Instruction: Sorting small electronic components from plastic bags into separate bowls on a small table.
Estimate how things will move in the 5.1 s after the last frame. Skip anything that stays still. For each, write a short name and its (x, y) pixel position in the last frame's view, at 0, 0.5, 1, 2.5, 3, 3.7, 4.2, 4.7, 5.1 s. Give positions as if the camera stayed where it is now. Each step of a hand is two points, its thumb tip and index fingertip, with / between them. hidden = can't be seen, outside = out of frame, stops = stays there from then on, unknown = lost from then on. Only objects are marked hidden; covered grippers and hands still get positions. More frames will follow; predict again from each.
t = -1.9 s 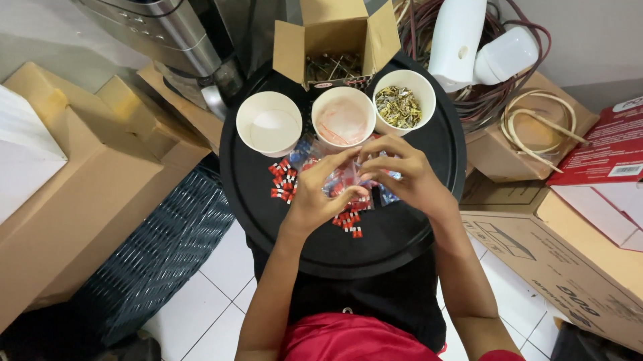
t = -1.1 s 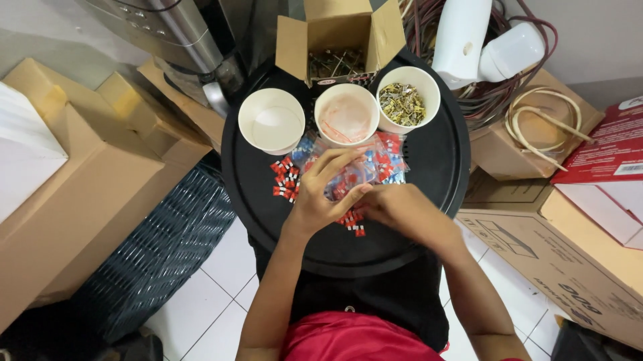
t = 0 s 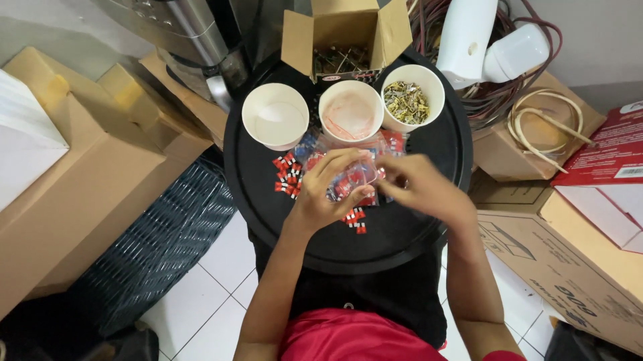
left hand: (375, 186)/(368, 153) (377, 186)/(372, 155) (379, 186)/(372, 153) (374, 193)/(368, 159) (378, 193)/(375, 161) (377, 192)/(374, 159) (377, 187)/(379, 162) (378, 185)/(379, 160) (377, 188)/(373, 153)
right hand: (377, 183)/(370, 171) (346, 221)/(362, 220) (348, 215)/(362, 217) (341, 220)/(352, 215) (345, 218)/(356, 220) (390, 173)/(371, 167) (365, 222)/(366, 208) (365, 209)/(368, 207) (389, 167)/(378, 162)

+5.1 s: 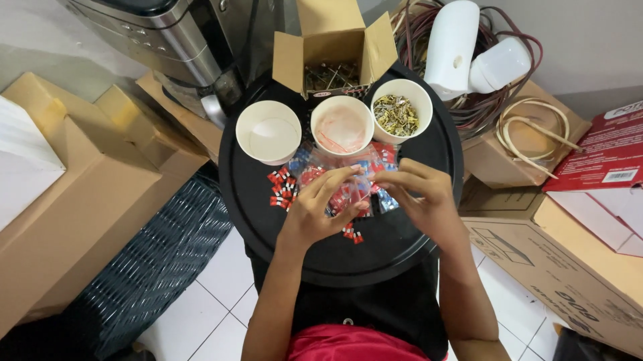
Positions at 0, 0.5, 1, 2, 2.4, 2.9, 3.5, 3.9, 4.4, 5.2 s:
red blade fuse: (358, 238) (358, 238) (358, 238) (358, 238) (358, 238) (358, 238) (358, 238) (356, 233) (373, 182) hidden
left hand: (367, 202)/(362, 169) (363, 201)/(356, 168) (366, 203)/(358, 169) (364, 202)/(355, 173) (363, 204)/(355, 174) (367, 207)/(358, 173) (364, 206)/(352, 174) (365, 207)/(356, 174) (364, 205)/(358, 171) (350, 184)/(352, 178)
right hand: (378, 182)/(367, 177) (372, 202)/(362, 191) (346, 234)/(361, 231) (375, 190)/(371, 182) (346, 236)/(360, 232) (372, 189)/(360, 183) (366, 223)/(363, 208) (351, 241)/(365, 232) (372, 186)/(372, 182) (367, 184)/(367, 179)

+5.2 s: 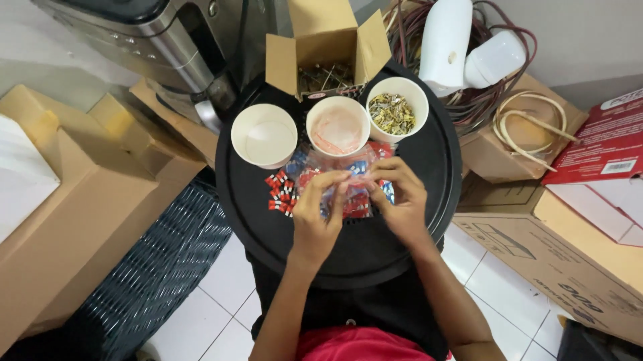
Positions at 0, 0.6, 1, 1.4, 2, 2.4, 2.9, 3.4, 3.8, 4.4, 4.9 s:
small clear zip bag: (355, 193) (356, 192) (353, 198) (353, 202) (366, 210) (361, 216) (365, 202) (358, 209) (357, 209) (343, 174) (335, 182)
left hand: (346, 183)/(348, 176) (349, 186)/(345, 185) (349, 191)/(347, 192) (344, 189)/(341, 193) (362, 202)/(360, 204) (351, 200)/(353, 213) (361, 203)/(343, 186) (358, 217)/(355, 202) (348, 209)/(345, 182) (334, 161)/(332, 139) (308, 154)/(309, 146)
right hand: (364, 181)/(364, 177) (364, 186)/(368, 183) (352, 193)/(357, 190) (352, 191)/(361, 192) (376, 192)/(376, 200) (368, 200)/(369, 205) (367, 208)/(372, 201) (375, 209)/(376, 185) (366, 207)/(365, 191) (343, 153)/(342, 142) (326, 150)/(324, 143)

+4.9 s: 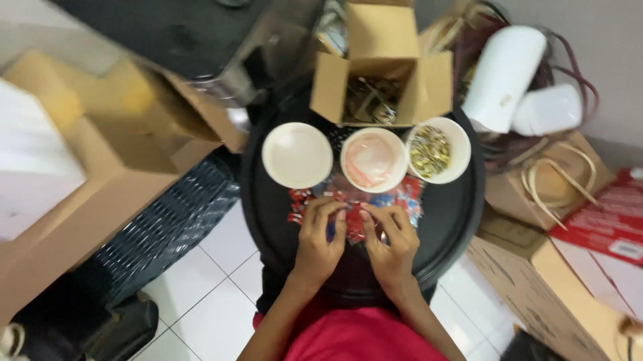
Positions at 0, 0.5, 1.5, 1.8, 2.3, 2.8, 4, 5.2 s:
bunch of red blade fuses: (304, 218) (304, 217) (303, 214) (328, 221) (387, 254) (374, 258) hidden hidden
bunch of red blade fuses: hidden hidden hidden hidden (309, 231) (309, 231) (283, 227) (289, 228)
left hand: (344, 213)/(346, 204) (289, 232)/(282, 225) (284, 234)/(280, 222) (308, 241)/(313, 226) (389, 282)/(398, 266) (376, 282)/(380, 265) (284, 228)/(275, 209) (284, 232)/(284, 217)
right hand: (363, 212)/(362, 206) (306, 225)/(302, 218) (299, 222)/(288, 217) (327, 237)/(323, 219) (398, 274)/(401, 257) (378, 274)/(379, 259) (291, 233)/(279, 220) (301, 234)/(303, 217)

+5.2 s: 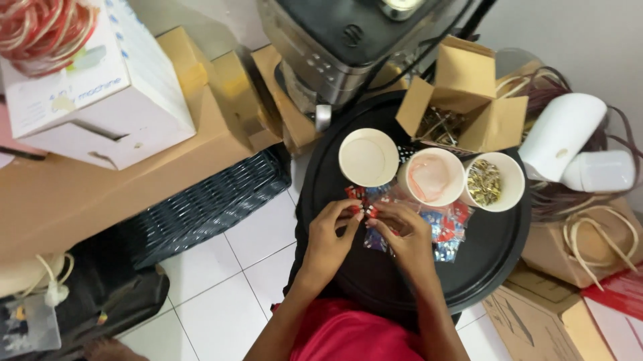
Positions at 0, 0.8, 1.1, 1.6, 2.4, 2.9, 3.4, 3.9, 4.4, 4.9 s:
bunch of red blade fuses: (364, 211) (453, 266) (433, 271) (420, 269) stops
left hand: (359, 213)/(361, 200) (452, 272)/(460, 261) (427, 278)/(438, 268) (435, 253)/(443, 235) (349, 207)/(348, 191) (343, 208)/(351, 197) (343, 208)/(353, 202) (353, 208)/(354, 207) (355, 213)/(354, 211) (353, 211)/(360, 205)
right hand: (369, 221)/(374, 207) (460, 275)/(468, 261) (441, 280)/(442, 266) (448, 256)/(467, 237) (358, 208)/(355, 200) (359, 213)/(359, 203) (360, 205)/(361, 199) (364, 206)/(365, 199) (366, 206)/(366, 198) (375, 208)/(377, 197)

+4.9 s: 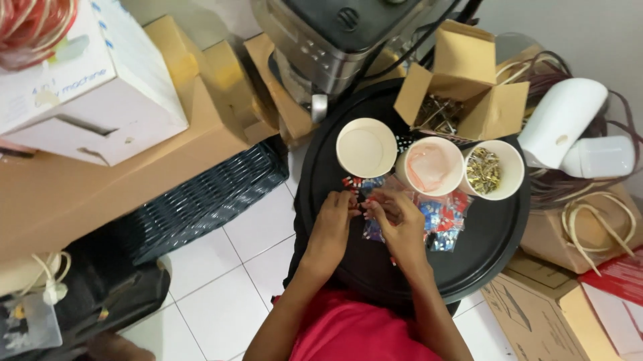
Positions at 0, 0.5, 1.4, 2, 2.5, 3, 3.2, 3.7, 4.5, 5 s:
bunch of red blade fuses: (363, 206) (423, 227) (427, 257) (417, 258) stops
bunch of red blade fuses: (352, 183) (352, 183) (352, 183) (352, 183) (352, 183) (352, 183) (352, 183) (351, 190) (376, 205) (435, 238)
left hand: (352, 205)/(358, 199) (424, 230)/(436, 224) (434, 269)/(438, 255) (410, 223)/(417, 208) (348, 192)/(349, 177) (341, 187)/(348, 171) (340, 190)/(347, 175) (341, 193)/(347, 179) (378, 204)/(381, 201) (455, 248)/(465, 236)
right hand: (373, 202)/(376, 190) (444, 238)/(449, 223) (442, 269)/(442, 256) (432, 219)/(439, 202) (356, 191)/(353, 185) (346, 197)/(348, 193) (351, 199)/(351, 194) (352, 201)/(356, 195) (374, 210)/(378, 202) (467, 246)/(463, 240)

